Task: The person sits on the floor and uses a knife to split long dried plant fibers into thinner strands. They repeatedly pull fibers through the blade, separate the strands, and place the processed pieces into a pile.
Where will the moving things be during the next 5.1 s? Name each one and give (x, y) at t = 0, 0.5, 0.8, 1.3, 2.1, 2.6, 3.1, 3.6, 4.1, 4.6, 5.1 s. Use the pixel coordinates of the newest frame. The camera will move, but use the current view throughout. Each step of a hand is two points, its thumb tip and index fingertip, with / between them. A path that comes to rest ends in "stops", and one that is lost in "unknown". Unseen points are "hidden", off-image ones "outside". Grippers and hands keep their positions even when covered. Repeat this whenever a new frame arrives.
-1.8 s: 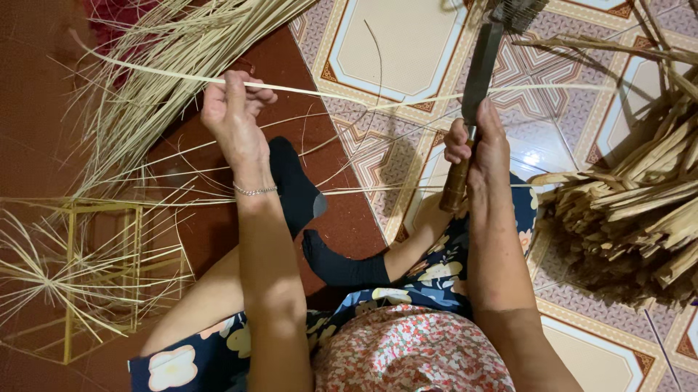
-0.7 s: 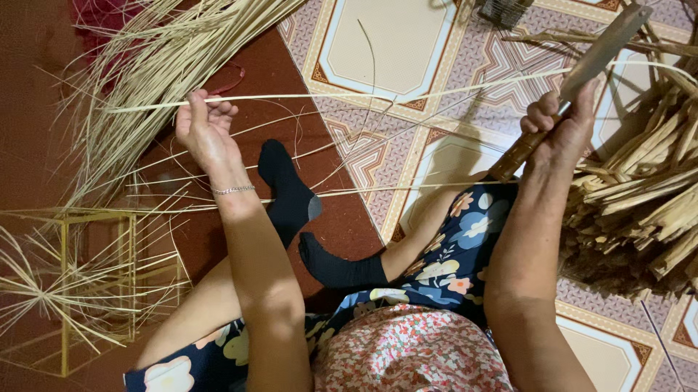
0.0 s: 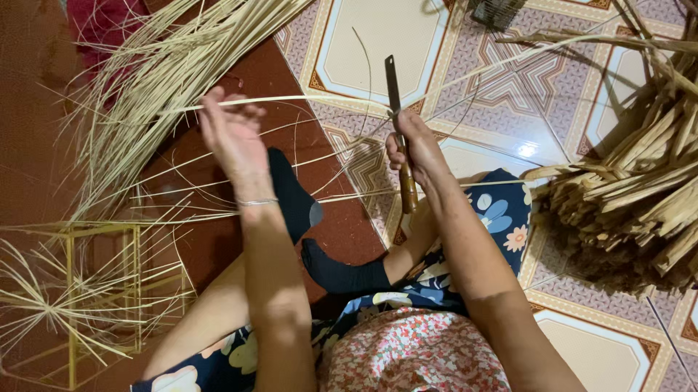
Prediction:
knife with wooden handle: (400, 135) (402, 130) (414, 126) (452, 119) (506, 112) (399, 128) (381, 138) (395, 130) (421, 125) (465, 114) (416, 123)
long pale fiber strip: (349, 100) (367, 108) (368, 111) (354, 107) (343, 109) (337, 107) (345, 118) (328, 116) (307, 119) (305, 122) (295, 107)
left hand: (206, 100)/(221, 91) (361, 105)/(369, 110) (335, 106)/(345, 108) (281, 104)/(294, 106) (231, 109)/(244, 110) (229, 106)/(243, 106) (361, 112)/(355, 104) (307, 110)/(318, 109) (258, 116)/(271, 120) (257, 122)/(268, 125) (240, 104)/(255, 107)
right hand: (402, 113)/(395, 121) (408, 114)/(400, 122) (422, 107)/(411, 117) (465, 99)/(453, 107) (528, 91)/(508, 97) (402, 106)/(391, 120) (382, 121)/(377, 125) (401, 114)/(395, 122) (429, 105)/(422, 114) (478, 94)/(469, 107) (426, 106)/(403, 110)

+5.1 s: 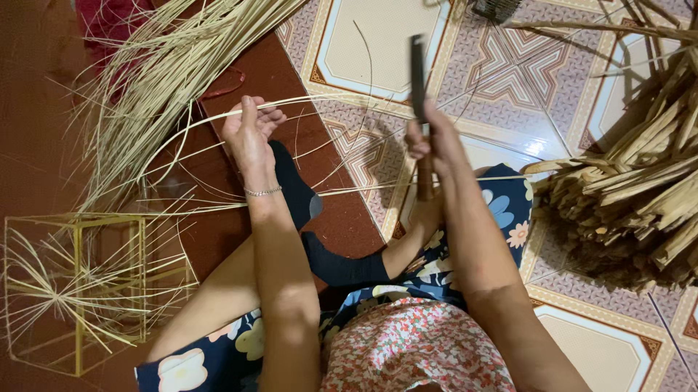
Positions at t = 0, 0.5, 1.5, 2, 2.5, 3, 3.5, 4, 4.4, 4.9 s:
knife with wooden handle: (421, 118) (383, 130) (399, 129) (403, 132) (415, 126) (421, 127) (434, 129) (433, 128) (434, 134) (356, 173)
long pale fiber strip: (300, 100) (308, 111) (283, 128) (251, 141) (198, 121) (155, 116) (146, 128) (238, 127) (326, 110) (459, 84)
left hand: (245, 97)/(260, 101) (316, 109)/(295, 84) (265, 120)/(271, 126) (233, 135)/(236, 140) (150, 111)/(152, 111) (75, 89)/(78, 88) (37, 129)/(50, 134) (142, 83)/(151, 89) (175, 72)/(184, 79) (361, 73)/(365, 78)
right hand: (431, 100)/(408, 104) (383, 113)/(373, 114) (401, 111)/(394, 117) (405, 112)/(399, 119) (420, 108)/(413, 114) (426, 109)/(420, 117) (442, 112)/(434, 116) (440, 112)/(435, 116) (464, 110)/(453, 116) (357, 179)/(350, 162)

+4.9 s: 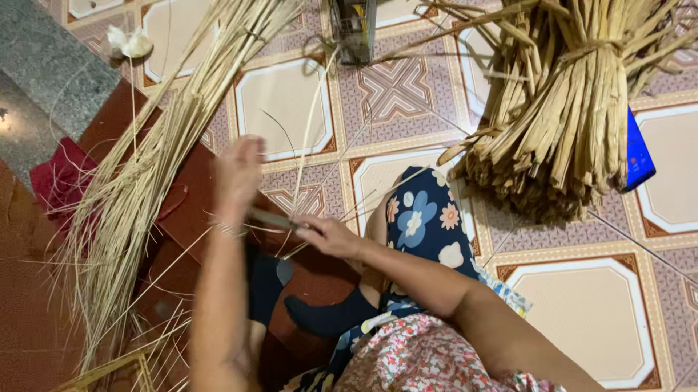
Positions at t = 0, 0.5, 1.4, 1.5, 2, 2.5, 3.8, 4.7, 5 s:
knife with wooden handle: (297, 226) (301, 256) (359, 170) (356, 166) (338, 198) (341, 200) (373, 169) (420, 149) (403, 164)
long pale fiber strip: (305, 136) (299, 127) (181, 281) (178, 278) (192, 285) (202, 296) (192, 321) (192, 321) hidden
long pale fiber strip: hidden hidden hidden hidden hidden hidden (334, 210) (229, 208) (242, 207)
left hand: (256, 148)/(264, 149) (287, 150)/(294, 141) (174, 289)/(178, 285) (169, 288)/(175, 282) (185, 286)/(181, 283) (207, 293)/(201, 291) (340, 162)/(337, 159) (250, 184)/(250, 184) (160, 168)/(168, 171)
right hand: (298, 232)/(289, 219) (296, 261)/(287, 227) (363, 151)/(323, 158) (363, 146)/(325, 152) (332, 178)/(320, 184) (336, 182)/(329, 177) (375, 146)/(366, 172) (435, 132)/(399, 113) (422, 173)/(380, 139)

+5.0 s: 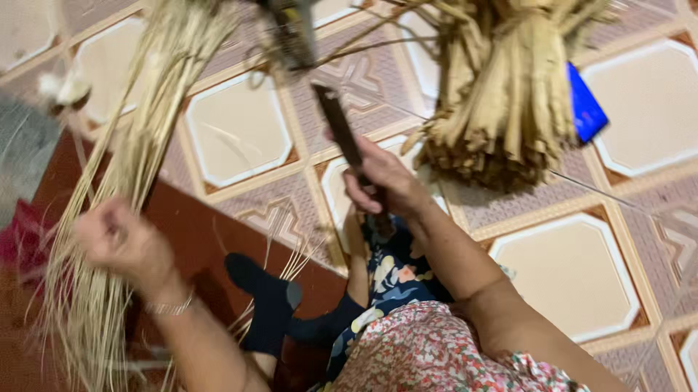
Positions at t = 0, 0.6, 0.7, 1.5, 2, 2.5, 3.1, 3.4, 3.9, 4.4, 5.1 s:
knife with wooden handle: (353, 158) (372, 165) (370, 164) (342, 206) (340, 213) (337, 216) (332, 217) (332, 215) (322, 216) (308, 221) (296, 210)
long pale fiber strip: (209, 229) (232, 224) (215, 248) (213, 273) (193, 278) (194, 281) (194, 280) (192, 277) (190, 290) (186, 299) (177, 284)
left hand: (112, 203)/(121, 205) (237, 220)/(241, 222) (244, 224)/(248, 226) (310, 197)/(309, 195) (307, 207)/(305, 205) (307, 207)/(304, 208) (307, 208)/(306, 209) (308, 205)/(306, 207) (292, 215)/(291, 216) (290, 215)/(287, 217) (268, 211)/(271, 211)
right hand: (370, 163)/(329, 138) (376, 158)/(361, 126) (377, 162)/(364, 130) (349, 197)/(318, 191) (348, 197)/(314, 201) (345, 202)/(310, 202) (343, 202)/(313, 204) (341, 197)/(315, 200) (329, 202)/(292, 213) (317, 208)/(289, 216) (300, 192)/(268, 207)

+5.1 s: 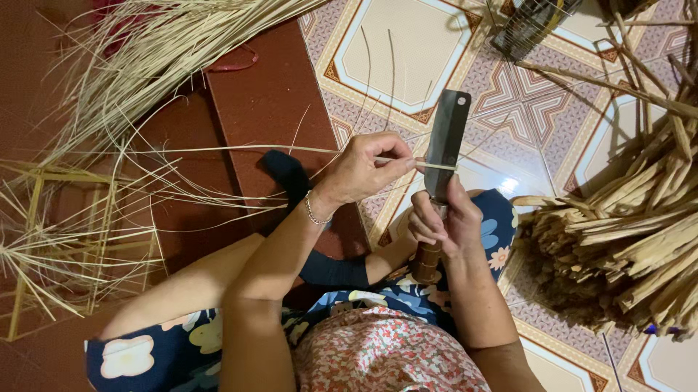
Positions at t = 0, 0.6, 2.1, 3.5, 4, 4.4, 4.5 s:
knife with wooden handle: (440, 185) (433, 178) (491, 152) (404, 131) (457, 135) (420, 137) (393, 138)
long pale fiber strip: (284, 147) (305, 168) (351, 106) (357, 105) (329, 111) stops
left hand: (412, 163)/(409, 164) (419, 155)/(416, 148) (209, 78)/(219, 78) (354, 99)/(358, 98) (209, 70)/(222, 71) (201, 73)/(219, 72) (206, 74)/(223, 73)
right hand: (460, 176)/(418, 161) (450, 162)/(429, 159) (517, 129)/(485, 124) (416, 112)/(402, 119) (476, 113)/(447, 118) (429, 127)/(401, 114) (399, 127)/(379, 115)

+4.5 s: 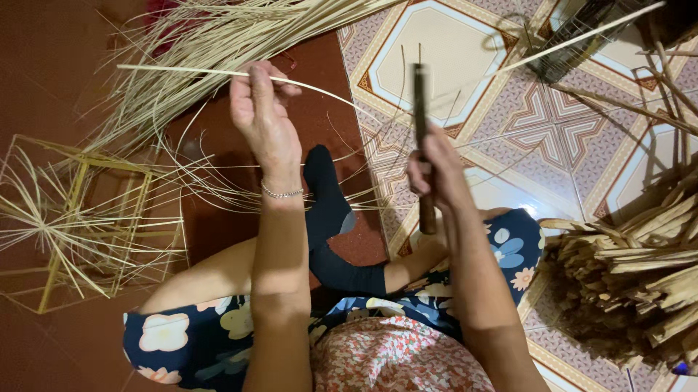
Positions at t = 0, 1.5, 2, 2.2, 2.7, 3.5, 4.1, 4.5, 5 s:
knife with wooden handle: (423, 147) (470, 151) (464, 146) (469, 146) (455, 155) (409, 152) (499, 163) (468, 155) (456, 147)
long pale fiber strip: (369, 113) (451, 137) (440, 123) (420, 114) (375, 111) (361, 101) (442, 148) (458, 115) (420, 109)
left hand: (255, 71)/(270, 71) (446, 143)/(450, 135) (440, 108)/(438, 115) (396, 91)/(398, 97) (291, 67)/(300, 76) (328, 74)/(338, 77) (432, 152)/(436, 151) (468, 124)/(467, 119) (396, 92)/(398, 100)
right hand: (430, 136)/(411, 123) (483, 141)/(461, 135) (485, 133)/(457, 137) (493, 130)/(458, 129) (473, 134)/(447, 138) (409, 132)/(400, 138) (516, 139)/(489, 138) (478, 133)/(462, 134) (478, 121)/(448, 120)

